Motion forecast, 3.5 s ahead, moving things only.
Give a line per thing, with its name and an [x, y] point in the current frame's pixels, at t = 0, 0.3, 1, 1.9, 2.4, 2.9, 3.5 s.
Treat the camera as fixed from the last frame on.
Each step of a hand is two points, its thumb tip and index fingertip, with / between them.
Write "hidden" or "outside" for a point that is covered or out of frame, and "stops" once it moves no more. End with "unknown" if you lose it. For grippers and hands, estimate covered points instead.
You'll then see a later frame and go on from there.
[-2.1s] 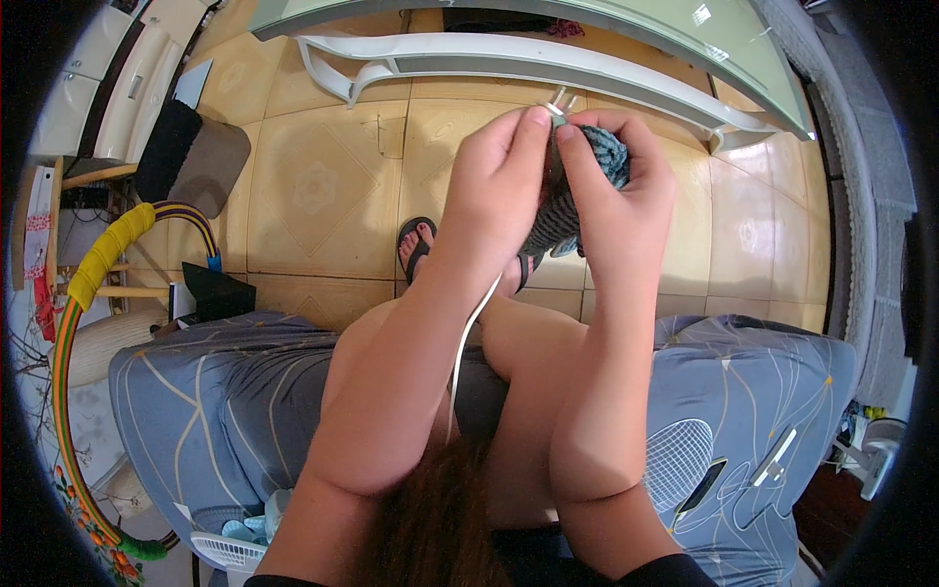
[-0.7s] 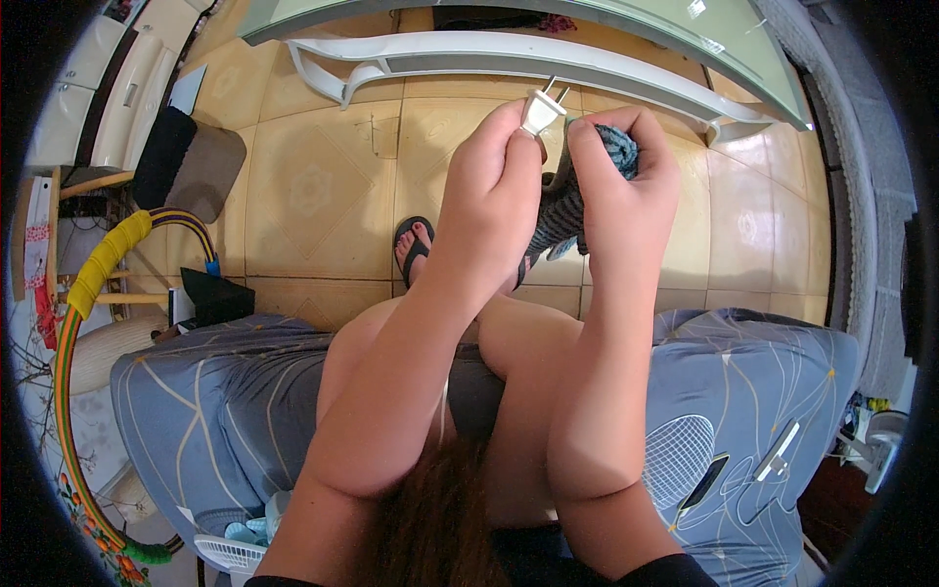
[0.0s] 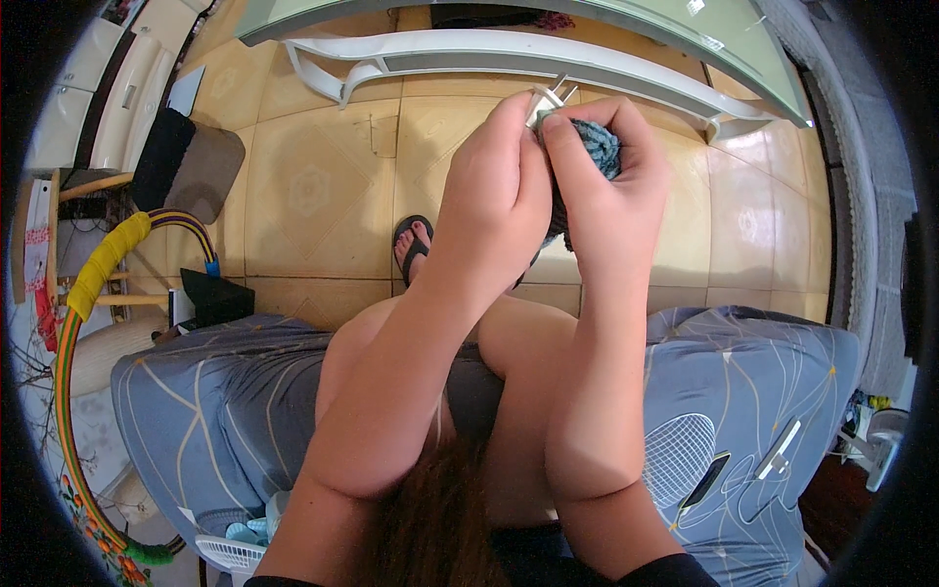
teal-gray knitted cleaning cloth: [584, 161] [582, 160] [587, 163] [584, 169] [570, 185] [570, 187] [566, 191]

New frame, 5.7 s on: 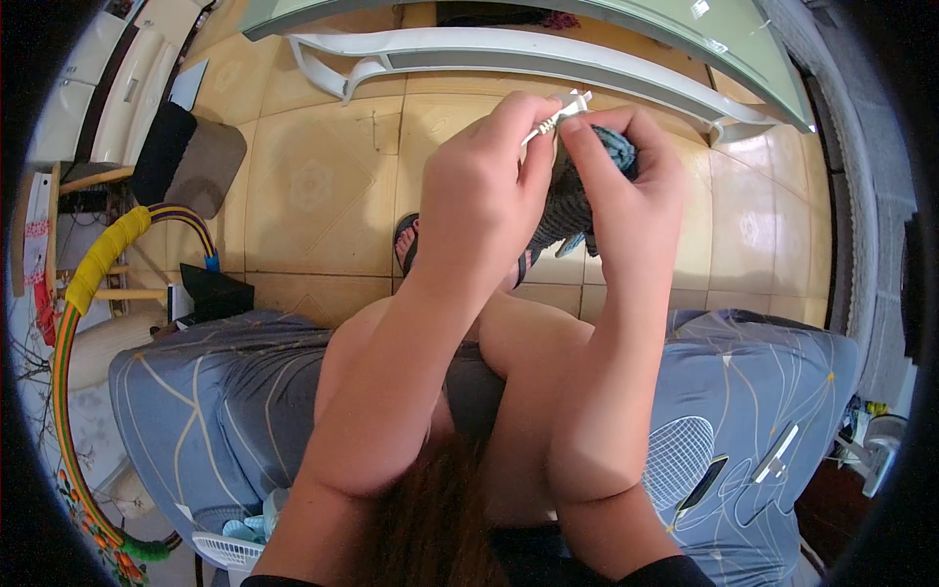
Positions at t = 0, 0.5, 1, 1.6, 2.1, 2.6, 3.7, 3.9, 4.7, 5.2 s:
white two-pin plug with cord: [569, 109] [581, 106] [582, 108] [557, 107] [556, 109] [558, 111] [516, 86] [518, 85] [556, 103] [550, 106]
teal-gray knitted cleaning cloth: [572, 191] [578, 190] [581, 188] [574, 192] [570, 194] [573, 180] [553, 140] [556, 140] [554, 205] [540, 202]
left hand: [535, 137]/[544, 107] [557, 124]/[559, 112] [562, 128]/[562, 108] [550, 126]/[539, 103] [545, 125]/[538, 102] [550, 128]/[545, 108] [510, 104]/[502, 86] [511, 102]/[503, 83] [549, 123]/[537, 97] [533, 127]/[532, 98]
right hand: [585, 120]/[590, 131] [590, 119]/[595, 129] [600, 114]/[607, 128] [590, 113]/[594, 127] [581, 121]/[590, 135] [580, 107]/[588, 116] [609, 106]/[614, 106] [618, 104]/[620, 103] [574, 106]/[577, 111] [552, 119]/[538, 147]

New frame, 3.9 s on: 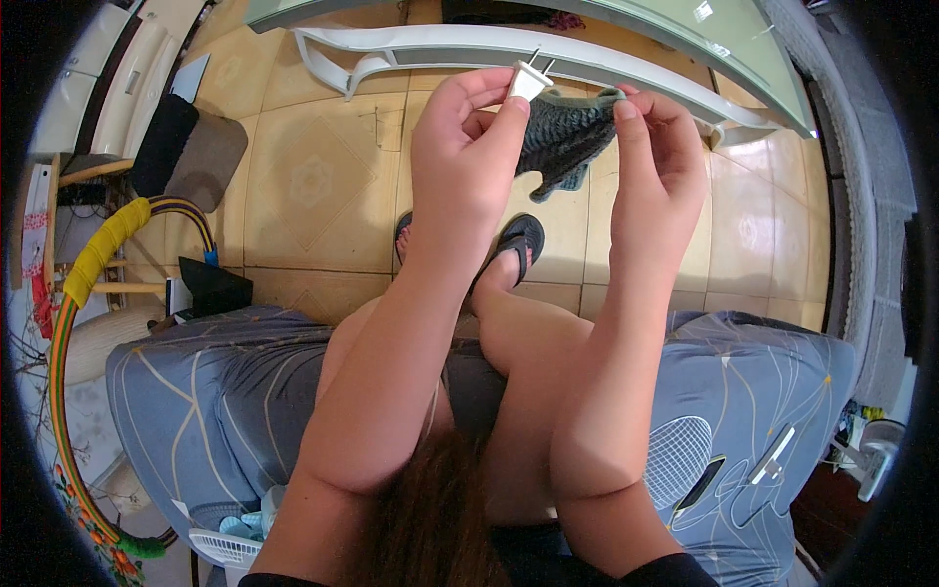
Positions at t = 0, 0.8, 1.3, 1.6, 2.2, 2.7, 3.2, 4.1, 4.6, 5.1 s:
white two-pin plug with cord: [528, 84] [566, 103] [560, 105] [570, 102] [580, 100] [599, 105] [598, 102] [611, 115] [613, 122] [614, 129]
teal-gray knitted cleaning cloth: [565, 139] [562, 203] [548, 200] [557, 192] [549, 208] [579, 192] [579, 192] [589, 206] [602, 210] [602, 212]
left hand: [521, 100]/[513, 81] [559, 122]/[547, 96] [542, 126]/[542, 97] [557, 124]/[555, 98] [548, 123]/[553, 93] [567, 142]/[578, 107] [568, 129]/[577, 96] [588, 154]/[596, 128] [593, 165]/[603, 162] [599, 170]/[607, 165]
right hand: [627, 105]/[629, 105] [584, 106]/[586, 111] [562, 119]/[546, 145] [591, 106]/[571, 135] [585, 103]/[559, 132] [628, 99]/[606, 132] [621, 99]/[601, 137] [632, 102]/[610, 117] [631, 109]/[613, 123] [629, 111]/[598, 122]

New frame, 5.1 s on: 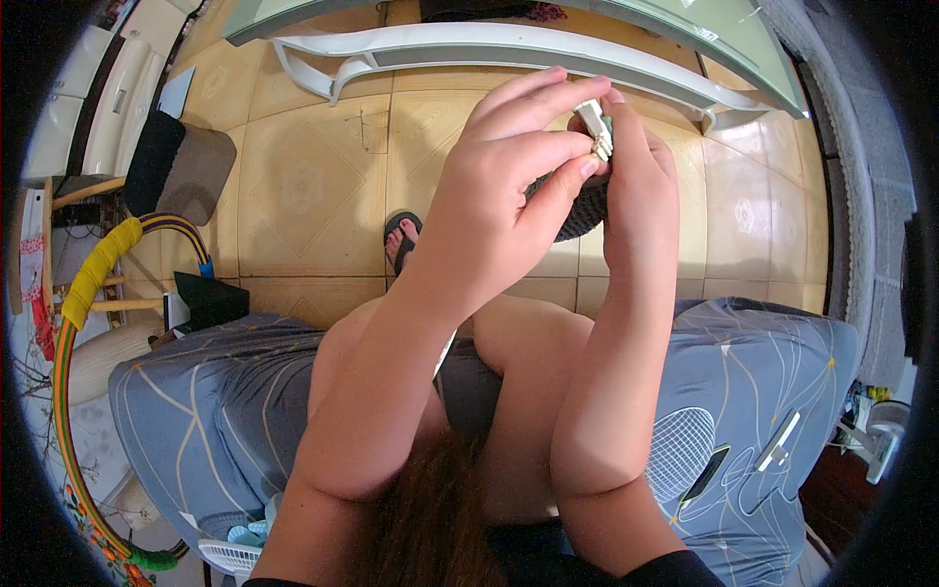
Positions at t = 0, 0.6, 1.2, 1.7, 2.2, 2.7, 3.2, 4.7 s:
white two-pin plug with cord: [591, 119] [561, 111] [539, 135] [556, 145] [554, 146] [562, 150] [544, 146] [505, 148]
teal-gray knitted cleaning cloth: [585, 205] [569, 205] [562, 196] [569, 205] [567, 216] [566, 211] [549, 196] [550, 210]
left hand: [577, 163]/[586, 157] [562, 140]/[578, 156] [512, 121]/[522, 155] [539, 146]/[528, 175] [541, 148]/[530, 168] [549, 155]/[546, 174] [531, 142]/[525, 161] [473, 105]/[502, 145]
right hand: [607, 99]/[576, 113] [604, 102]/[576, 134] [609, 114]/[597, 112] [575, 121]/[584, 120] [567, 125]/[570, 126] [566, 116]/[565, 120] [565, 135]/[555, 106] [568, 133]/[557, 127]

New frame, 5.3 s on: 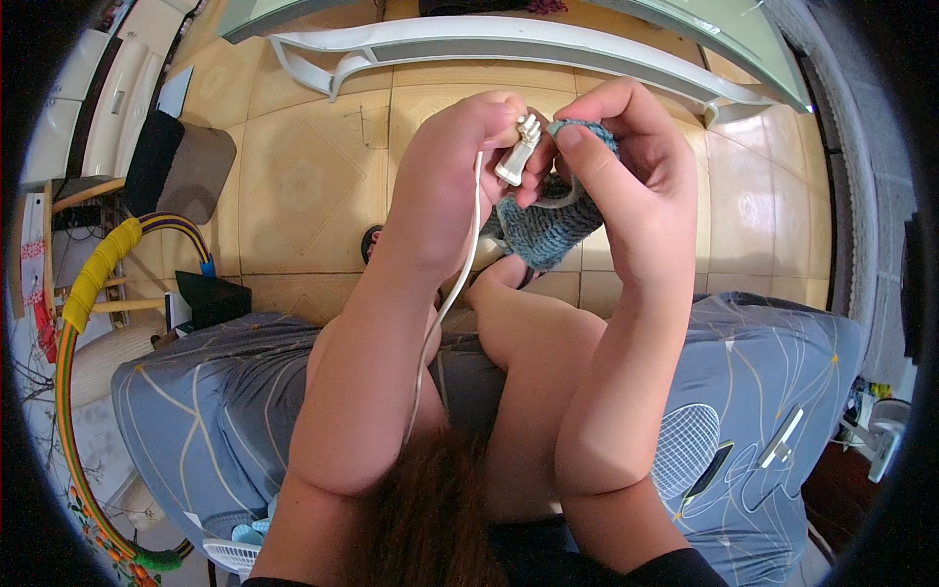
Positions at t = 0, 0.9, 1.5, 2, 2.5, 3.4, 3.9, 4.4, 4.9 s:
left hand: [505, 95]/[521, 140] [515, 115]/[529, 153] [510, 111]/[525, 153] [508, 101]/[523, 151] [509, 106]/[520, 152] [512, 112]/[521, 155] [511, 108]/[521, 155] [497, 98]/[525, 127] [497, 95]/[515, 131]
right hand: [560, 132]/[561, 122] [552, 141]/[564, 132] [546, 134]/[552, 126] [548, 131]/[560, 127] [541, 137]/[549, 129] [541, 135]/[553, 131] [552, 123]/[558, 124] [545, 126]/[552, 126] [538, 130]/[546, 126]

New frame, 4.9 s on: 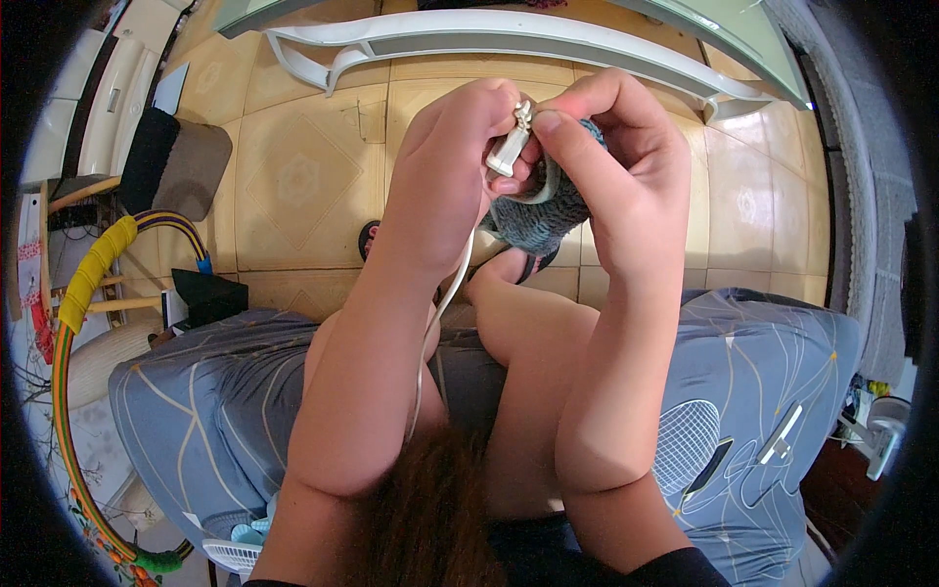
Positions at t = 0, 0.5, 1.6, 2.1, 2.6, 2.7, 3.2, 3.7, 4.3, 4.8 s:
white two-pin plug with cord: [508, 151] [513, 151] [509, 154] [512, 155] [510, 147] [511, 147] [515, 151] [545, 83] [558, 77] [553, 84]
teal-gray knitted cleaning cloth: [544, 207] [545, 207] [546, 213] [553, 212] [555, 211] [553, 210] [549, 212] [567, 188] [574, 167] [581, 170]
left hand: [500, 87]/[518, 124] [503, 85]/[515, 131] [505, 90]/[517, 130] [501, 88]/[525, 128] [494, 78]/[543, 106] [489, 80]/[532, 106] [503, 92]/[522, 122] [478, 66]/[507, 108] [533, 128]/[540, 157] [558, 121]/[551, 169]
right hand: [543, 123]/[550, 119] [543, 120]/[554, 120] [543, 121]/[551, 121] [553, 114]/[560, 115] [548, 115]/[557, 115] [542, 117]/[550, 117] [546, 117]/[549, 118] [602, 103]/[598, 102] [619, 84]/[614, 81] [618, 83]/[613, 80]

